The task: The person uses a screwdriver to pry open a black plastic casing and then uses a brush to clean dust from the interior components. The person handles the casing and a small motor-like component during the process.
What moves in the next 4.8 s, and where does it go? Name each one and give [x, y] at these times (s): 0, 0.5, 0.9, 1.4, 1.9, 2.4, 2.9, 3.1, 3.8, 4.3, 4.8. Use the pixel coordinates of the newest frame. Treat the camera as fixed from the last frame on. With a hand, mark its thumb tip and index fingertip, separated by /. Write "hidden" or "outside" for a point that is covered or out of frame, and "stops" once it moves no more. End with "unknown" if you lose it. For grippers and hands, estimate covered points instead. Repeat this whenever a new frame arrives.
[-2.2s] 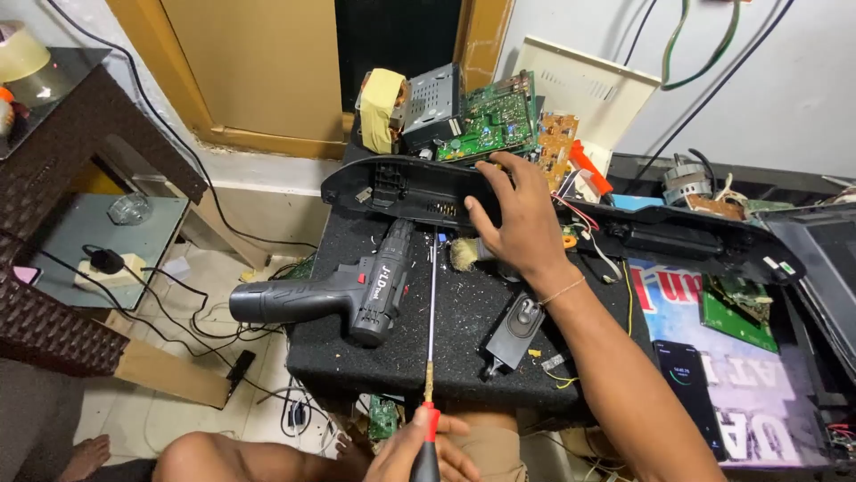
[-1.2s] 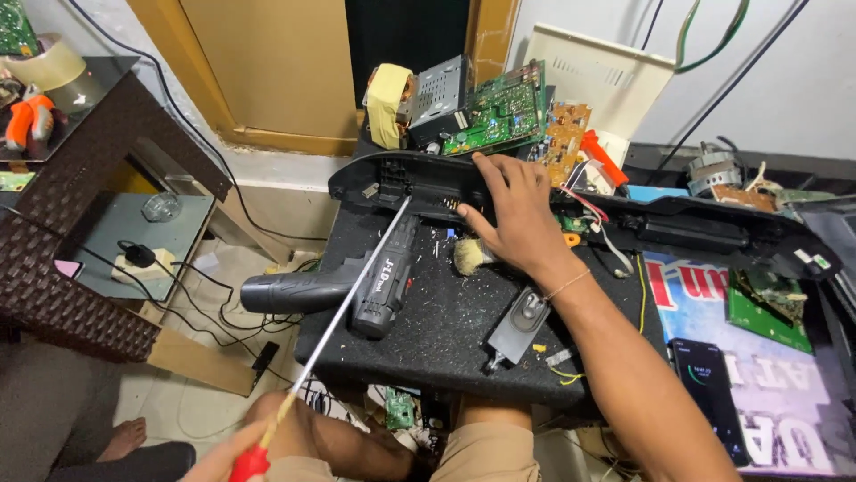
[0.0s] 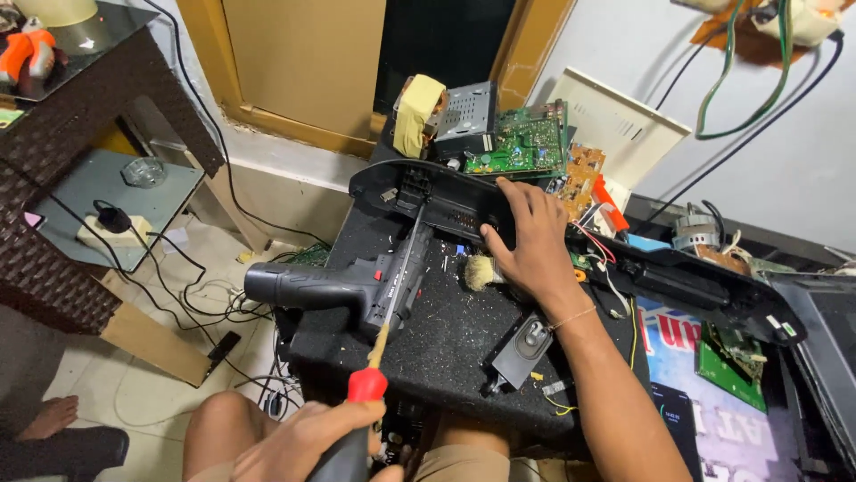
long screwdriver with red and black handle: [381, 339] [377, 352] [376, 350] [381, 364] [387, 357] [389, 340] [391, 326] [387, 317] [392, 305] [405, 325] [410, 354]
left hand: [393, 471]/[380, 404] [354, 469]/[373, 437] [359, 470]/[374, 432] [368, 469]/[385, 444] [376, 440]/[397, 440] [402, 441]/[392, 408] [425, 425]/[409, 382] [432, 456]/[419, 429] [393, 424]/[397, 423] [436, 442]/[413, 454] [404, 433]/[402, 379]
right hand: [484, 226]/[500, 181] [484, 227]/[500, 181] [484, 226]/[499, 181] [485, 226]/[500, 181] [486, 226]/[500, 183] [487, 228]/[497, 186] [489, 228]/[498, 187] [490, 228]/[498, 187] [492, 227]/[499, 184] [489, 221]/[500, 184] [521, 218]/[500, 187]

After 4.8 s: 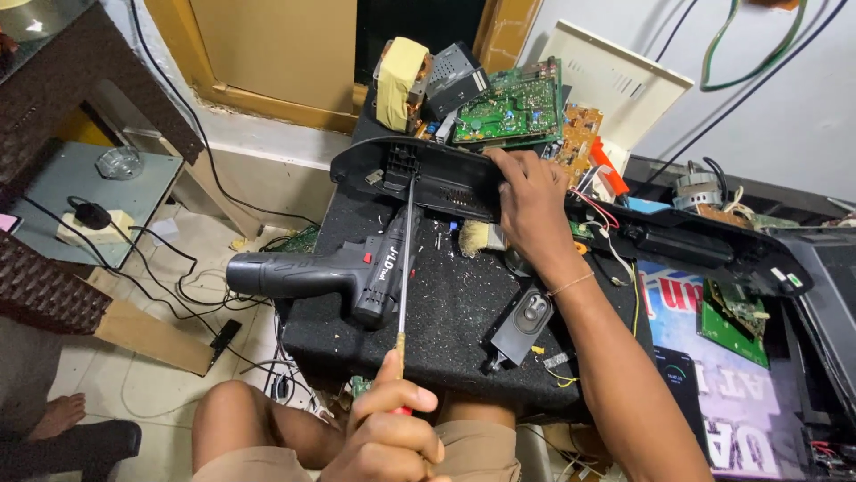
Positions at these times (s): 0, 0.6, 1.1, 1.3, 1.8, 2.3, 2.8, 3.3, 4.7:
long screwdriver with red and black handle: [400, 340] [425, 383] [429, 336] [450, 332] [447, 276] [428, 285] [454, 347] [408, 258] [404, 20]
left hand: [397, 422]/[393, 367] [440, 474]/[452, 439] [489, 451]/[466, 464] [530, 441]/[499, 454] [490, 329]/[468, 371] [438, 377]/[434, 397] [521, 293]/[478, 341] [491, 209]/[465, 264] [477, 7]/[441, 58]

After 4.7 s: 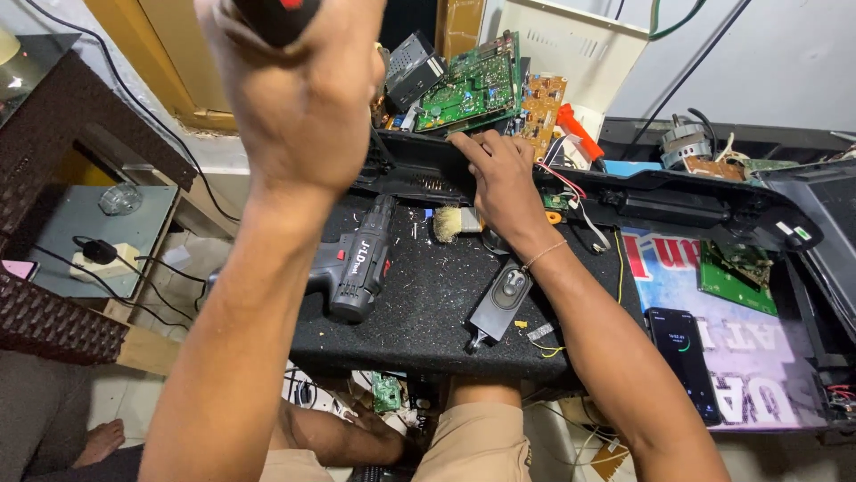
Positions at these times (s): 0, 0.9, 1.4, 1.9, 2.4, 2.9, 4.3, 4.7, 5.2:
long screwdriver with red and black handle: [288, 24] [300, 95] [323, 123] [252, 97] [302, 120] [339, 134] [372, 154] [370, 157] [359, 159]
left hand: [358, 0]/[332, 55] outside/[215, 49] [268, 9]/[268, 103] outside/[144, 58] [188, 23]/[209, 88] [247, 48]/[264, 114] [300, 101]/[309, 153] [299, 98]/[307, 161] [281, 101]/[294, 164]
right hand: [481, 166]/[451, 139] [479, 165]/[452, 138] [480, 165]/[451, 139] [480, 166]/[451, 139] [485, 158]/[460, 133] [492, 151]/[465, 137] [514, 126]/[467, 135] stops

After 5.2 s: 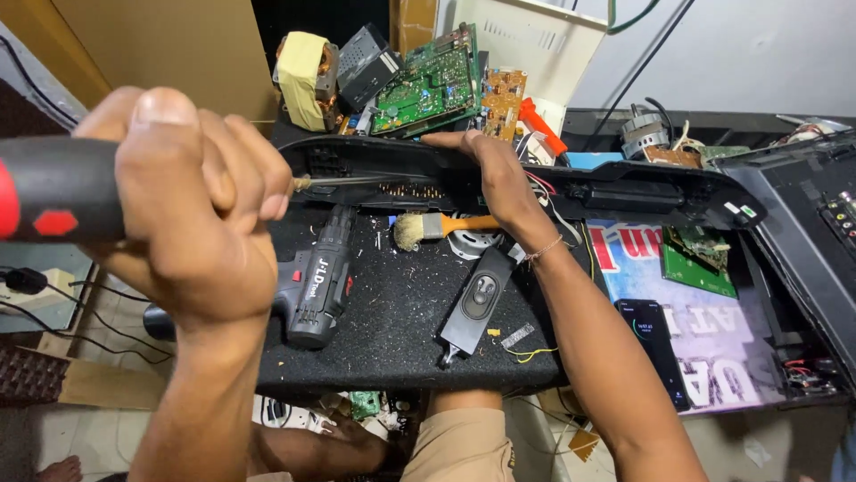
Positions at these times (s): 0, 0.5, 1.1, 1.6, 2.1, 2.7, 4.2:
long screwdriver with red and black handle: [296, 183] [262, 187] [283, 181] [284, 164] [288, 160] [316, 156] [227, 173]
left hand: [184, 121]/[213, 196] [104, 131]/[157, 187] [184, 104]/[207, 193] [167, 87]/[195, 146] [172, 65]/[205, 157] [203, 62]/[236, 128] [40, 112]/[118, 187]
right hand: [475, 130]/[429, 138] [470, 128]/[426, 137] [466, 129]/[426, 138] [466, 127]/[426, 136] [466, 129]/[426, 137] [464, 130]/[427, 137] [457, 136]/[427, 139]

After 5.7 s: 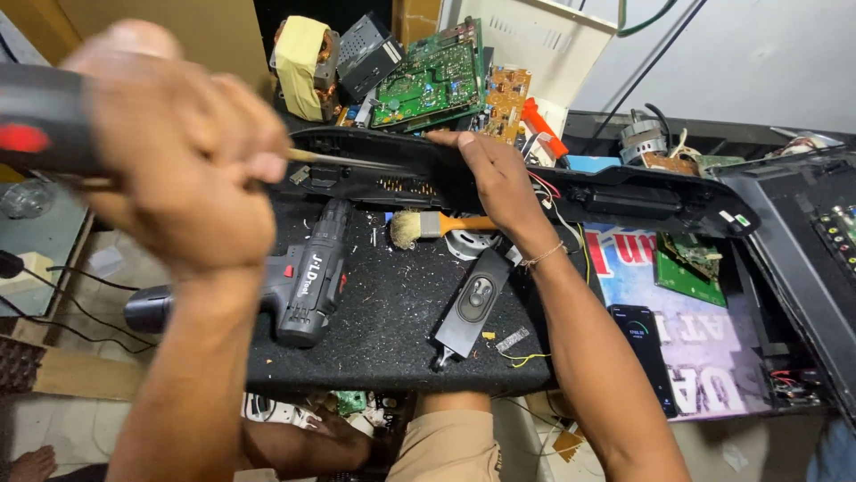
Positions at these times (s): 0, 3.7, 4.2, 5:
long screwdriver with red and black handle: [293, 154] hidden hidden [360, 447]
right hand: [462, 134]/[430, 134] [435, 162]/[426, 137] [433, 168]/[429, 138] [423, 184]/[427, 136]

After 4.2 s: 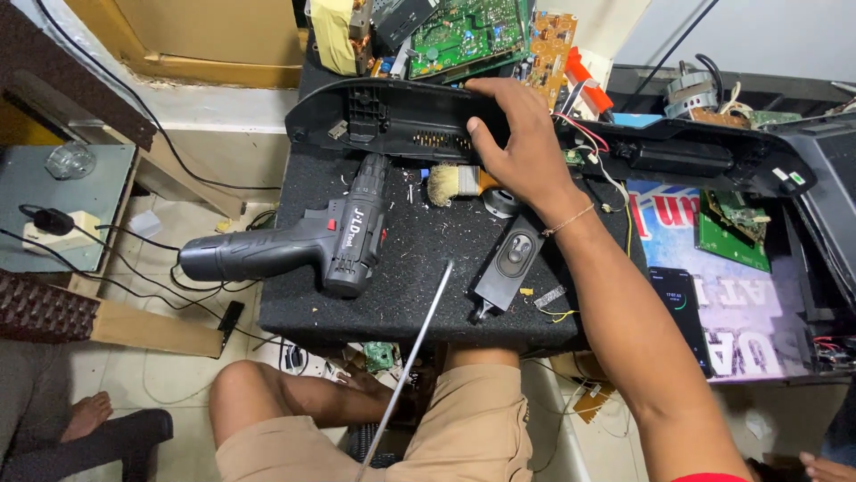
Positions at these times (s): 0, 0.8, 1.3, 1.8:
long screwdriver with red and black handle: hidden [395, 397] [346, 424] [341, 397]
right hand: [473, 120]/[469, 87] [460, 138]/[466, 86] stops

